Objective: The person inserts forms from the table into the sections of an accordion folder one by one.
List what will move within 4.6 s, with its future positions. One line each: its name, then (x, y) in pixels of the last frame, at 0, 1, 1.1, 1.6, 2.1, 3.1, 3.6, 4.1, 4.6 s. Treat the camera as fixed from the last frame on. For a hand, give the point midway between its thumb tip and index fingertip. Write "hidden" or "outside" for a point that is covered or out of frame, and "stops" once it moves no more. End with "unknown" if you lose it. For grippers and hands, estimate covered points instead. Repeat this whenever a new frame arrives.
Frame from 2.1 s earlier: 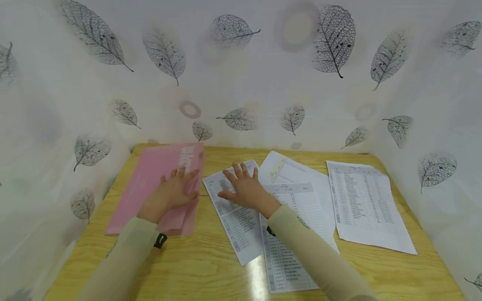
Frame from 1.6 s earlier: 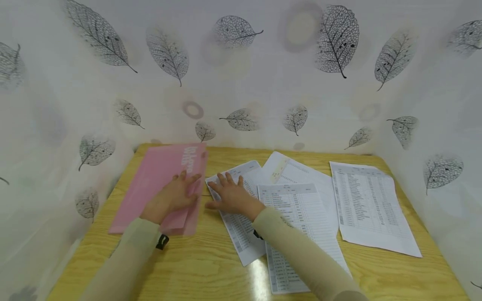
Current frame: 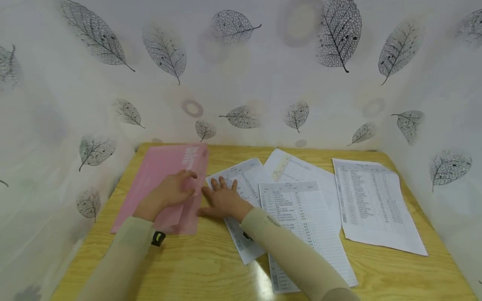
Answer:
left hand: (195, 182) (175, 166) (171, 164) (157, 157) (161, 158) (157, 154) stops

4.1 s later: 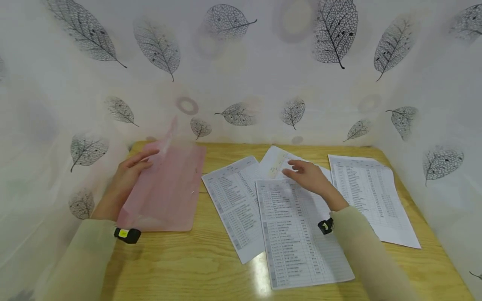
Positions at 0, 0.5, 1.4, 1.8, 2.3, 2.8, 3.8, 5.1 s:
white printed table form: (298, 227) (298, 227) (298, 228) (295, 232) (297, 224) (298, 217) (281, 203) (219, 178)
right hand: (286, 167) (317, 177) (320, 188) (315, 193) (317, 188) (319, 183) (308, 174) (252, 153)

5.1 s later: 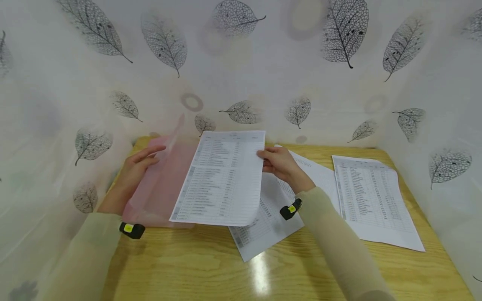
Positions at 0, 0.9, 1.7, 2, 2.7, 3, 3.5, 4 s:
pink translucent accordion folder: (164, 182) (159, 181) (156, 183) stops
white printed table form: (224, 176) (199, 172) (188, 171) (183, 171) (178, 172) (177, 172) (175, 173) (173, 173)
right hand: (256, 151) (232, 146) (218, 143) (212, 145) (199, 148) (196, 148) (192, 148) (185, 159)

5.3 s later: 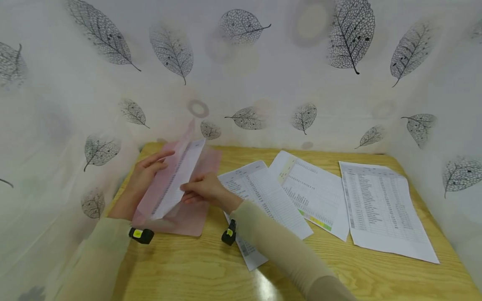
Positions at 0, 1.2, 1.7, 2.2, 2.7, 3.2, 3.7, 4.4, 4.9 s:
right hand: (182, 189) (239, 170) (276, 169) (286, 178) (285, 180) (280, 184) (279, 188) (283, 180) (285, 189)

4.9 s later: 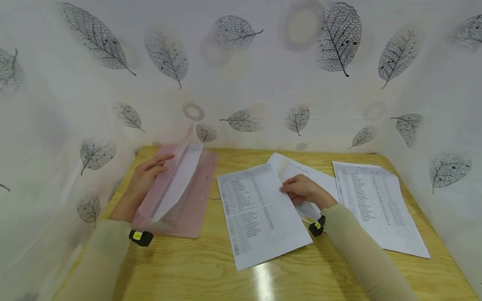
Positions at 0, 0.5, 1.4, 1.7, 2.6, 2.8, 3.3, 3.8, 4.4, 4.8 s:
white printed table form: (259, 212) (254, 195) (242, 182) (236, 179) (229, 173) (229, 176) (221, 179) (213, 180) (213, 181) (208, 183)
right hand: (280, 189) (279, 181) (270, 172) (267, 170) (261, 165) (260, 165) (251, 167) (240, 170) (239, 171) (235, 173)

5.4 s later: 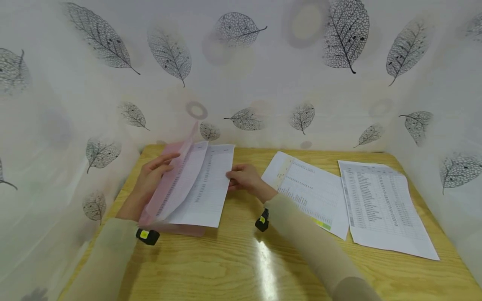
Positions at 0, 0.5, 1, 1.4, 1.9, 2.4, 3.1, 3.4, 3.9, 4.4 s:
white printed table form: (205, 185) (202, 185) (199, 185) (197, 185) (195, 185) (192, 186) (195, 188) stops
right hand: (225, 175) (219, 176) (212, 178) (209, 178) (206, 178) (205, 178) (204, 178) (208, 176) (239, 169) (283, 166)

